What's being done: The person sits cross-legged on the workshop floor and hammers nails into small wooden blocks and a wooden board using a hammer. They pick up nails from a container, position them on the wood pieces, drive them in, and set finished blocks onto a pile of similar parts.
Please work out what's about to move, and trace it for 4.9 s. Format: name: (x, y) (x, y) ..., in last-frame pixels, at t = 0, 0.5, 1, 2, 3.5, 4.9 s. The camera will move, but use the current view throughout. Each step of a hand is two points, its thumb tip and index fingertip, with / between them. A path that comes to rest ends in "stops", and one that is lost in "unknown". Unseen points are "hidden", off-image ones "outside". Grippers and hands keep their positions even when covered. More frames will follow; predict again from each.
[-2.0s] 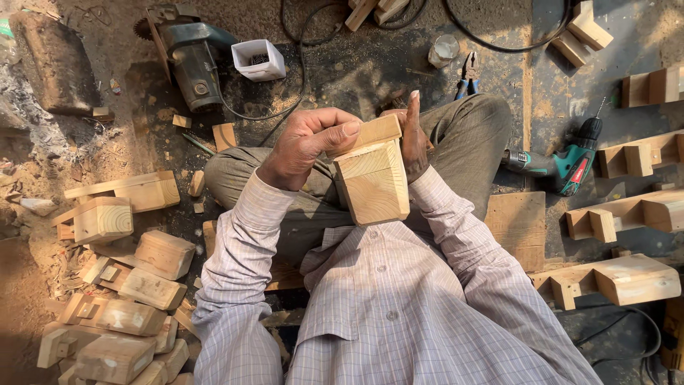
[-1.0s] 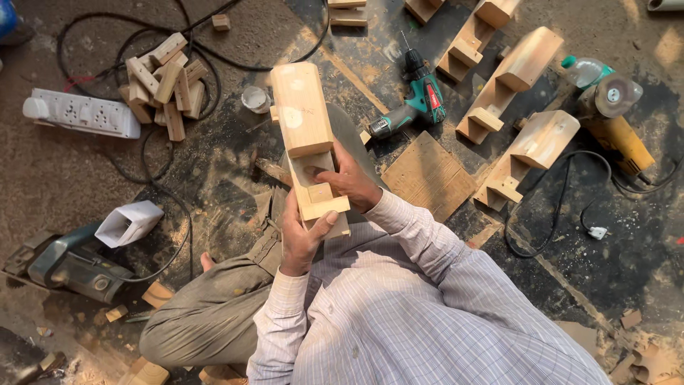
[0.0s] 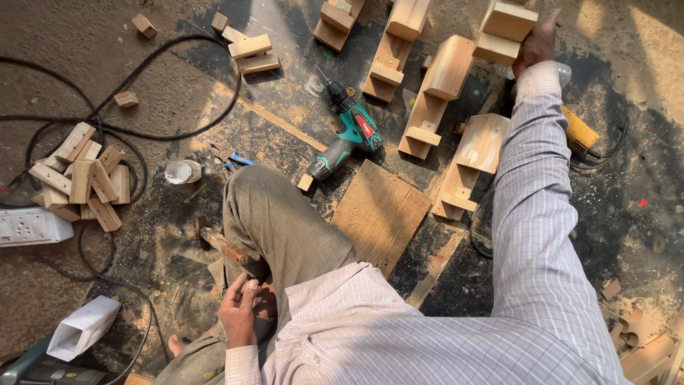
wooden board assembly with chamfered block: (506, 30) (478, 6) (461, 3) stops
wooden board assembly with chamfered block: outside outside outside outside outside (142, 348)
left hand: (252, 285)/(246, 275) (251, 290)/(245, 282) (255, 292)/(249, 284) outside outside outside
right hand: outside outside (474, 19)/outside (181, 226)/(152, 196) (196, 230)/(169, 204) (157, 273)/(134, 224)

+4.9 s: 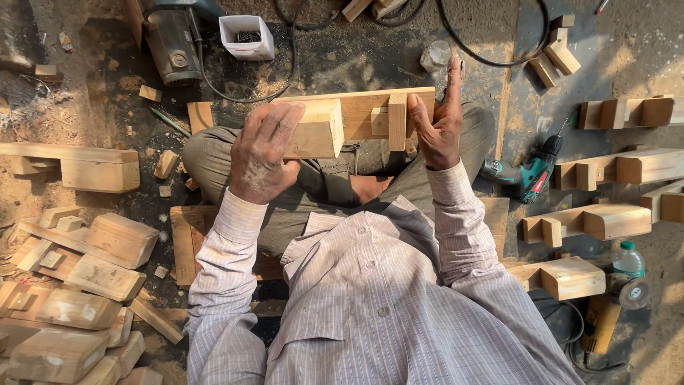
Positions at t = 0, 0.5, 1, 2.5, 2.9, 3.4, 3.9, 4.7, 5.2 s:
wooden board assembly with chamfered block: (347, 120) (326, 105) (319, 100) (360, 129) (313, 64) stops
small rectangular wooden block: hidden hidden hidden hidden hidden hidden outside (347, 64) (355, 109)
left hand: (286, 156)/(300, 107) (263, 144)/(277, 94) (259, 137)/(275, 91) (339, 154)/(347, 145) (339, 91)/(294, 83) (340, 95)/(295, 86) (316, 99)/(291, 77) (353, 75)/(340, 39) (356, 121)/(346, 90)
right hand: (414, 97)/(457, 59) (391, 123)/(442, 55) (386, 129)/(428, 69) (416, 61)/(444, 24) (343, 125)/(370, 86) (346, 107)/(372, 70) outside (357, 79)/(385, 4) (372, 99)/(384, 47)

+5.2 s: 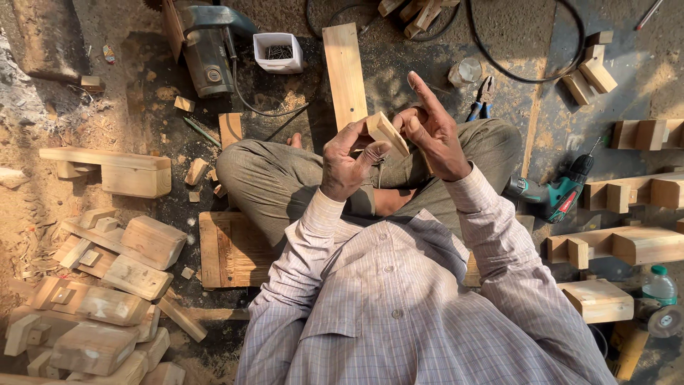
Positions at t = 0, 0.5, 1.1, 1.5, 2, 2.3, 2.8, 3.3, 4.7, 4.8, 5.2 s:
small rectangular wooden block: (387, 135) (388, 148) (353, 154) (354, 152) (350, 154) (354, 155) (376, 156) (374, 167) (376, 173) stops
left hand: (389, 148)/(379, 117) (384, 163)/(385, 127) (347, 160)/(341, 123) (350, 160)/(343, 122) (340, 154)/(342, 124) (344, 152)/(351, 124) (358, 152)/(371, 122) (354, 164)/(373, 134) (361, 172)/(375, 141) stops
right hand: (405, 127)/(418, 74) (408, 147)/(401, 111) (452, 84)/(468, 63) (447, 79)/(458, 66) (463, 86)/(475, 71) (471, 91)/(480, 79) (404, 181)/(397, 140) (400, 186)/(390, 143) (385, 218)/(375, 175) (384, 215)/(377, 171) (384, 213)/(372, 191)

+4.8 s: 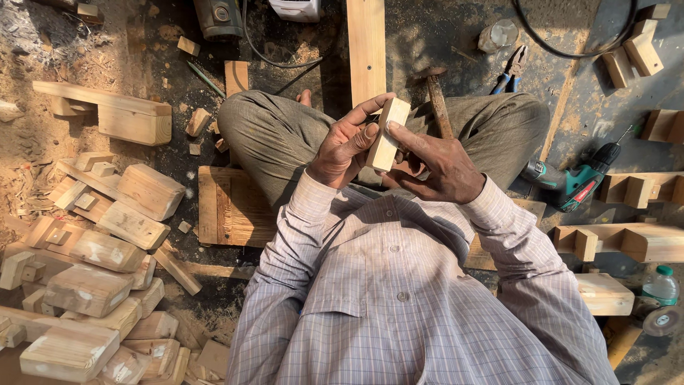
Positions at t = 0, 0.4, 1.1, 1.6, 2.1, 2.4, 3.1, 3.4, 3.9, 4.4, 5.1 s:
small rectangular wooden block: (388, 134) (388, 135) (387, 134) (383, 129) (388, 108) (378, 97) (372, 100) stops
left hand: (372, 128)/(390, 98) (372, 129)/(388, 100) (372, 127)/(388, 98) (370, 122)/(378, 93) (358, 104)/(358, 98) (352, 92)/(349, 93) (352, 93)/(346, 88) stops
right hand: (391, 181)/(389, 130) (391, 180)/(381, 153) (401, 150)/(392, 124) (399, 174)/(411, 142) (406, 125)/(457, 84) (408, 95)/(442, 58) (395, 92)/(420, 65) (395, 92)/(419, 64) (396, 92)/(410, 69) stops

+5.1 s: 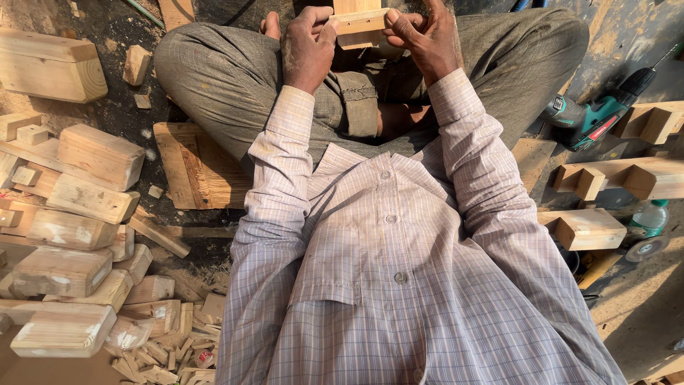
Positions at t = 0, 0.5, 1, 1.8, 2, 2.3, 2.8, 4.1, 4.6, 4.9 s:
hammer with wooden handle: (443, 7) (443, 7) (443, 7) (443, 7) (443, 7) (443, 7) (443, 7) (443, 7) (443, 1) (471, 4)
left hand: (336, 18)/(331, 8) (335, 21)/(331, 9) (333, 18)/(329, 8) outside unknown
right hand: (393, 18)/outside (391, 16)/outside (390, 14)/outside (437, 23)/outside (435, 19)/outside (441, 0)/outside outside outside outside (481, 13)/outside

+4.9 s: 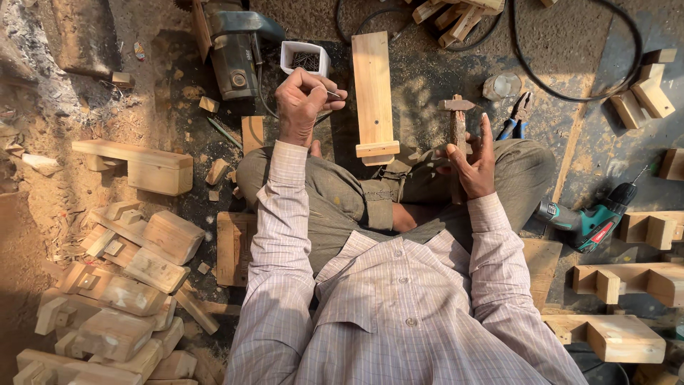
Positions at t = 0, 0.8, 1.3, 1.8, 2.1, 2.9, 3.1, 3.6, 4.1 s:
hammer with wooden handle: (458, 137) (456, 158) (453, 160) (454, 160) (458, 153) (455, 148) (458, 147) (457, 149) (448, 157)
left hand: (324, 84)/(323, 85) (379, 166)/(383, 160) (380, 167)/(385, 161) (374, 166)/(387, 154) (379, 172)/(381, 147) (361, 172)/(365, 146) (371, 169)/(373, 148) stops
right hand: (449, 150)/(488, 117) (445, 179)/(451, 159) (443, 180)/(446, 162) (443, 182)/(447, 159) (456, 176)/(454, 152) (456, 168)/(446, 149) (456, 167)/(449, 147) (453, 169)/(449, 147) (433, 184)/(447, 157)

